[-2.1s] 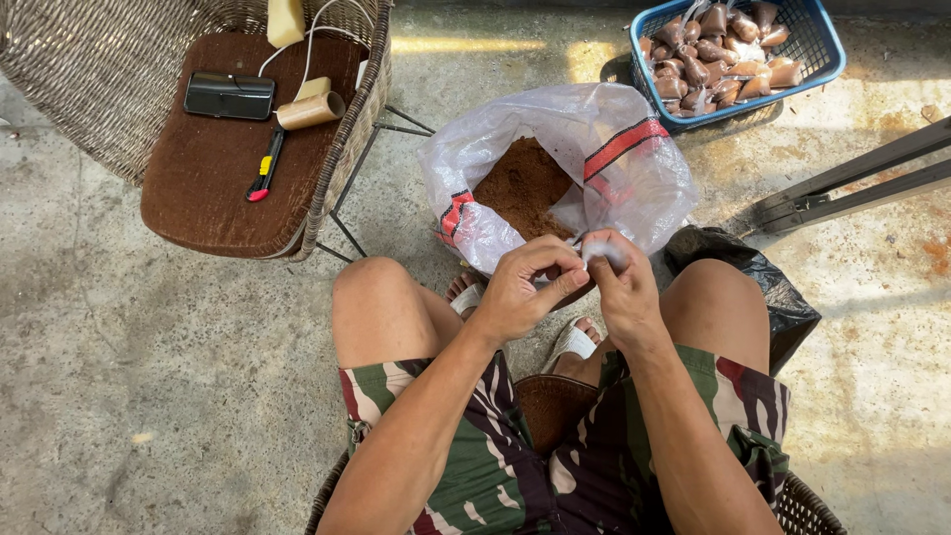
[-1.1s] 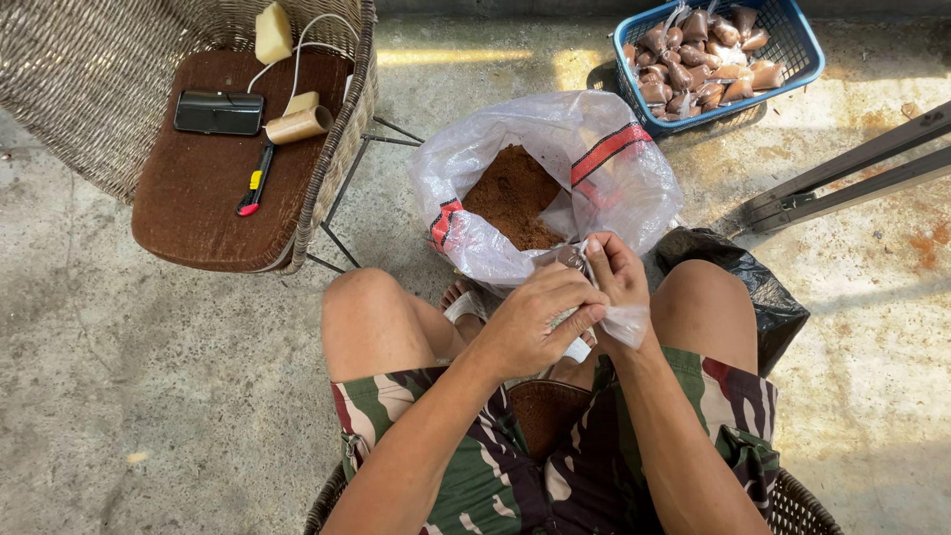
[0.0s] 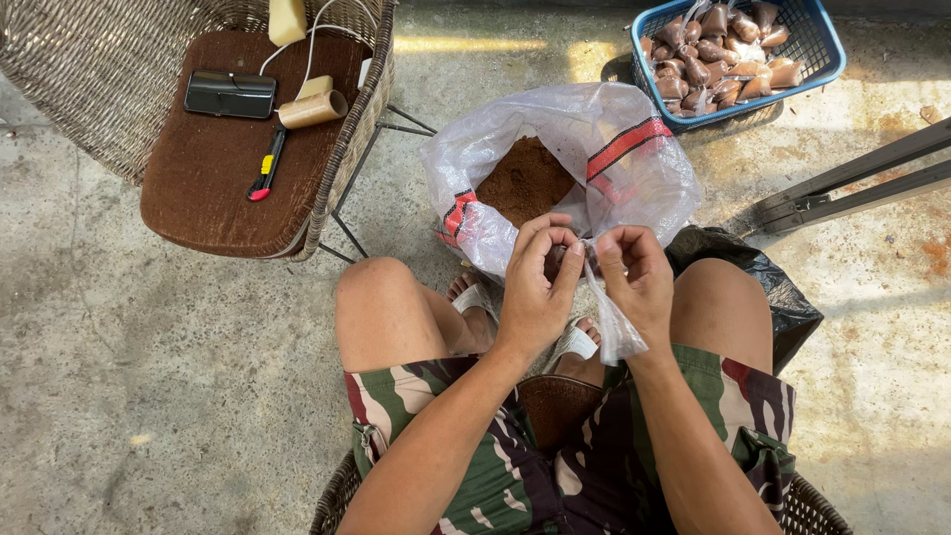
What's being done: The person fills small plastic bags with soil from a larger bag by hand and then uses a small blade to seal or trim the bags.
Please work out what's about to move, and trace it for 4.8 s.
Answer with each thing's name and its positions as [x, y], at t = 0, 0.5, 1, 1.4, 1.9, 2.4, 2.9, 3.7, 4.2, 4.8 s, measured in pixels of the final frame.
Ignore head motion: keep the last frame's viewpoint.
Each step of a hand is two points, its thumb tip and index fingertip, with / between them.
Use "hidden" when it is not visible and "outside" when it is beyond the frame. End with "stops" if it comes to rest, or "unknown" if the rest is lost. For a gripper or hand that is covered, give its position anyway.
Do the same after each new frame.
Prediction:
small clear plastic bag of soil: [585, 275] [566, 258] [591, 269] [591, 266] [599, 296] [575, 296] [576, 294] [609, 279] [599, 278] [596, 291]
left hand: [581, 248]/[578, 248] [564, 245]/[560, 248] [602, 269]/[605, 260] [605, 269]/[603, 262] [605, 281]/[604, 271] [595, 264]/[596, 271] [588, 255]/[589, 251] [585, 244]/[582, 243] [594, 243]/[565, 188] [576, 288]/[599, 200]
right hand: [603, 243]/[600, 249] [610, 261]/[611, 289] [641, 233]/[628, 255] [673, 217]/[666, 247] [689, 223]/[689, 261] [703, 217]/[705, 247] [592, 266]/[571, 257] [612, 246]/[596, 250] [601, 231]/[581, 239] [589, 262]/[577, 281]

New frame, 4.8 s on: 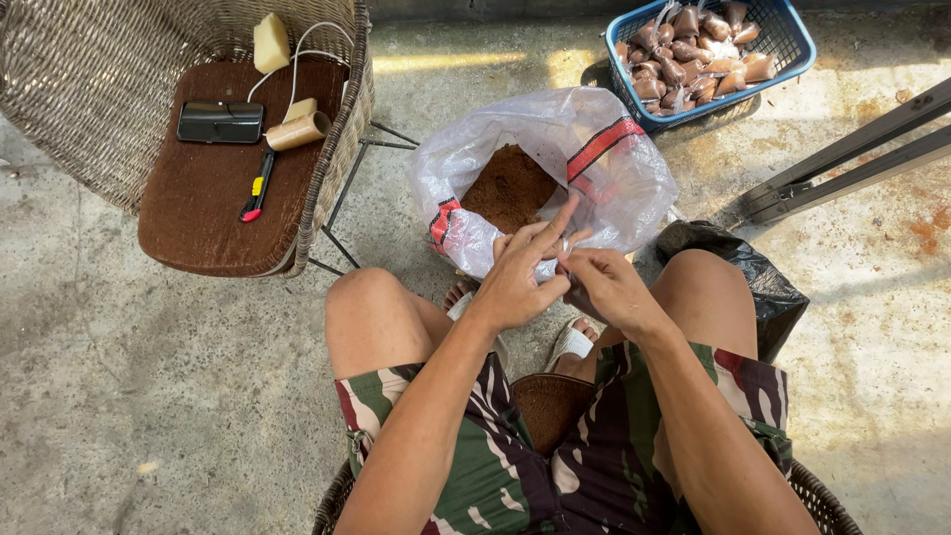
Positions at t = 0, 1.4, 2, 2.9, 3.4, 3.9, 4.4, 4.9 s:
small clear plastic bag of soil: [576, 290] [595, 306] [561, 309] [564, 285] [571, 283] [575, 285] [574, 286] [561, 312]
left hand: [556, 288]/[571, 202] [567, 282]/[576, 222] [546, 310]/[564, 272] [573, 280]/[561, 224] [550, 251]/[554, 238] [529, 225]/[528, 219] [488, 203]/[489, 201] [475, 197]/[478, 196]
right hand: [569, 262]/[558, 281] [570, 278]/[579, 314] [547, 311]/[570, 333] [575, 229]/[561, 225] [567, 232]/[556, 241] [566, 243]/[560, 264] [564, 248]/[563, 271] [548, 293]/[547, 317]

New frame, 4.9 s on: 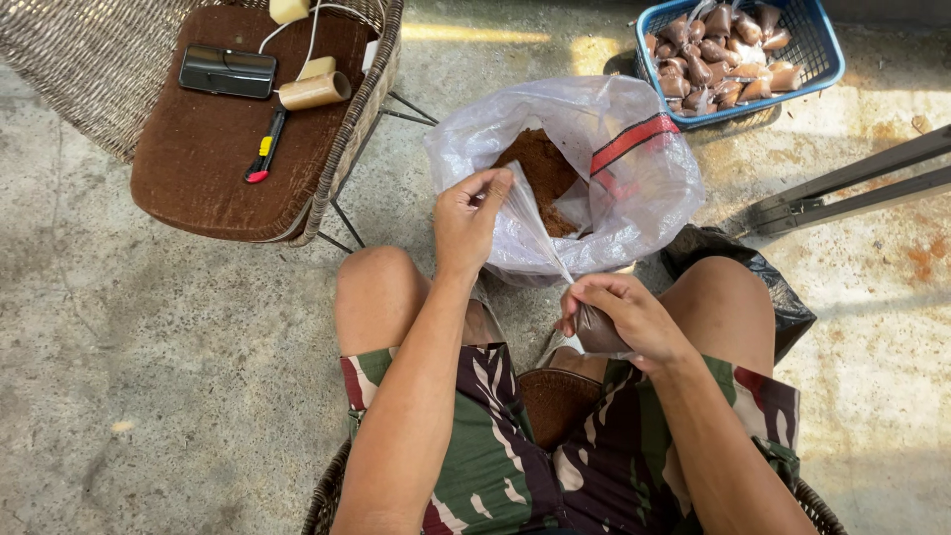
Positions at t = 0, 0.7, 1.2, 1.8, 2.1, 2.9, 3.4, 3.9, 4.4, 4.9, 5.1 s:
small clear plastic bag of soil: [588, 309] [566, 253] [557, 246] [573, 245] [580, 240] [541, 189] [541, 188] [544, 200] [541, 197] [540, 205] [540, 215]
left hand: [509, 178]/[510, 177] [567, 230]/[554, 239] [563, 211]/[547, 251] [574, 229]/[561, 251] [576, 227]/[560, 237] [534, 175]/[523, 183] [537, 207]/[530, 182] [550, 192]/[537, 172] [547, 191]/[529, 169] [525, 218]/[517, 181] [524, 219]/[514, 191]
right hand: [578, 288]/[573, 313] [584, 254]/[580, 253] [567, 241]/[580, 253] [578, 233]/[583, 236] [593, 239]/[603, 222] [547, 194]/[548, 177] [546, 196]/[557, 188] [551, 191]/[545, 181] [546, 197]/[559, 180] [554, 209]/[557, 195] [553, 213]/[559, 201]

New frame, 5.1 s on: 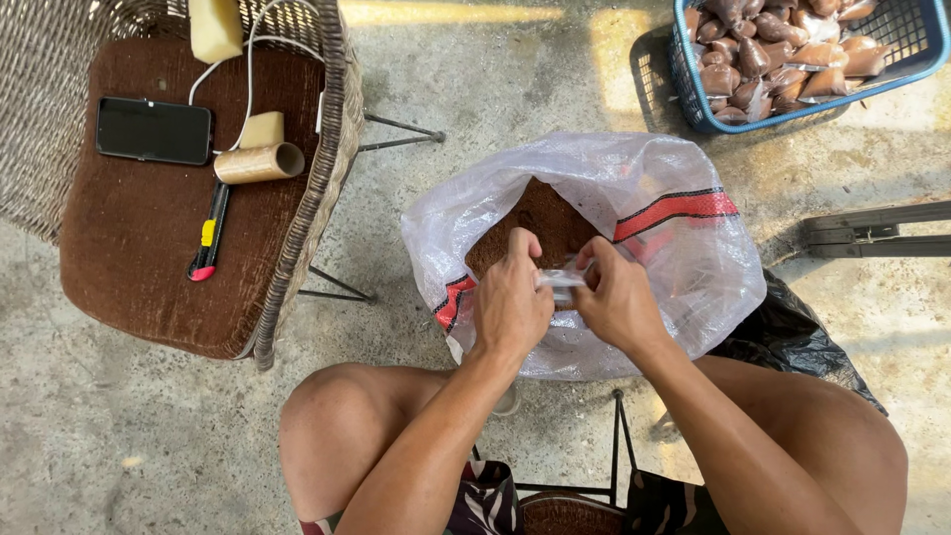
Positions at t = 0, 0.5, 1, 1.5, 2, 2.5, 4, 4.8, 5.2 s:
small clear plastic bag of soil: [560, 284] [556, 288] [569, 278] [565, 288] [562, 282] [561, 276] [569, 260] [530, 252] [540, 248]
left hand: [540, 285]/[528, 252] [542, 282]/[539, 249] [547, 292]/[559, 249] [551, 296]/[559, 257] [531, 288]/[535, 246] [533, 274]/[545, 226] [552, 254]/[550, 252] [524, 237]/[521, 226] [530, 233]/[528, 229]
right hand: [577, 282]/[585, 267] [556, 295]/[573, 285] [583, 289]/[587, 266] [570, 294]/[576, 266] [582, 286]/[590, 284] [581, 284]/[591, 288] [576, 266]/[600, 270] [555, 288]/[545, 259] [592, 237]/[579, 234]

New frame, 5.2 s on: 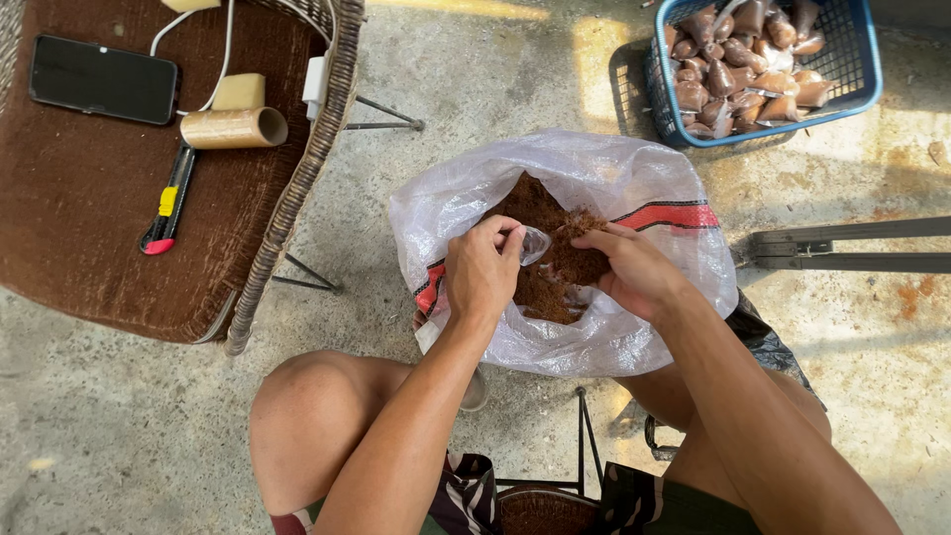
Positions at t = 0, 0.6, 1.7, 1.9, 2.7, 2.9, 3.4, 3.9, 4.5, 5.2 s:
small clear plastic bag of soil: [529, 245] [520, 246] [547, 248] [539, 247] [509, 233] [528, 242] [513, 230] [508, 237] [543, 240] [546, 243]
left hand: [521, 230]/[518, 226] [519, 238]/[522, 228] [545, 248]/[528, 260] [527, 245]/[517, 263] [545, 247]/[534, 262] [520, 230]/[508, 248] [503, 212]/[497, 238] [498, 217]/[499, 242] [542, 241]/[538, 257] [539, 238]/[529, 249]
right hand: [580, 238]/[567, 234] [552, 253]/[548, 220] [552, 253]/[571, 244] [545, 261]/[567, 250] [534, 248]/[537, 238] [541, 252]/[546, 251] [524, 301]/[522, 268] [556, 235]/[541, 219] [546, 239]/[543, 220] [541, 244]/[546, 229]

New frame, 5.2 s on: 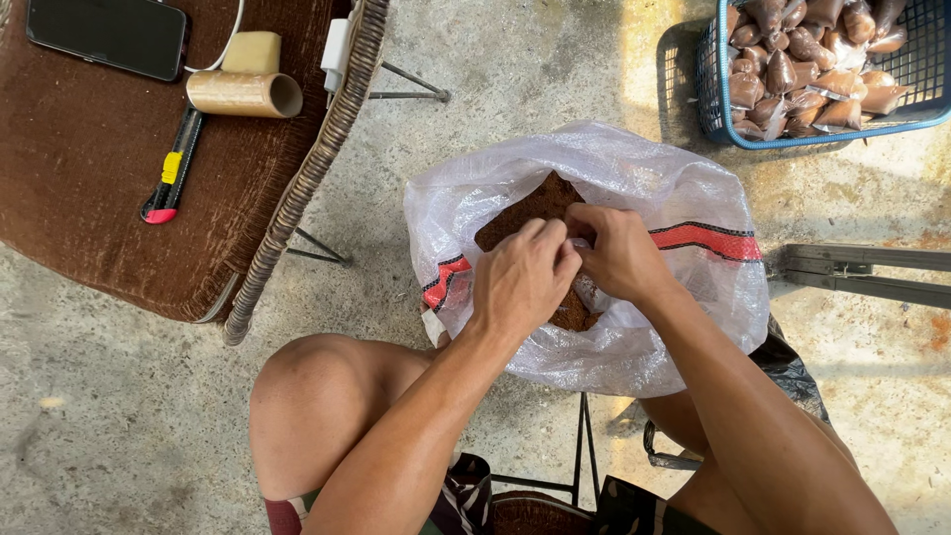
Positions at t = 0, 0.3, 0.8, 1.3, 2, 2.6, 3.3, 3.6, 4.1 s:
small clear plastic bag of soil: [575, 247] [574, 243] [557, 245] [546, 214] [542, 225] [565, 238] stops
left hand: [568, 241]/[555, 251] [572, 243]/[558, 248] [544, 230]/[533, 248] [527, 207]/[523, 221] [543, 217]/[534, 238] [563, 241]/[554, 241] [550, 235]/[538, 250] [568, 248]/[562, 252] [552, 252]/[537, 272]
right hand: [568, 247]/[576, 230] [567, 252]/[559, 224] [564, 250]/[554, 221] [522, 289]/[520, 255] [608, 240]/[570, 217] [577, 226]/[583, 209] [568, 265]/[585, 249] [572, 251]/[582, 238] [567, 244]/[587, 256]

